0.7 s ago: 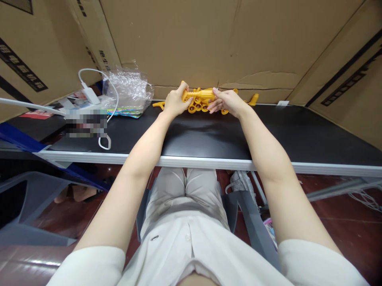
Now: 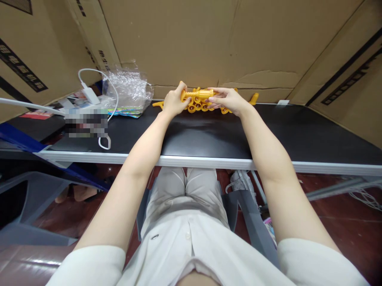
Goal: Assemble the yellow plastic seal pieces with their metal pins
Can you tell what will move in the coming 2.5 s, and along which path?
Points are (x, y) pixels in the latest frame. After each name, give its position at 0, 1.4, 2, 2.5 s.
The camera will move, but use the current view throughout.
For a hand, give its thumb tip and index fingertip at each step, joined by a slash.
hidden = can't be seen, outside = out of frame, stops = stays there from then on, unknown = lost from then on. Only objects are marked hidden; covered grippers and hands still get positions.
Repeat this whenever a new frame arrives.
yellow T-handled plastic seal piece: (199, 94) (209, 76) (198, 85) (202, 94)
left hand: (189, 99)/(188, 93) (180, 105)/(178, 82) (172, 109)/(168, 95) (176, 107)/(170, 97)
right hand: (204, 99)/(205, 90) (211, 65)/(212, 70) (199, 91)/(195, 82) (217, 83)/(219, 78)

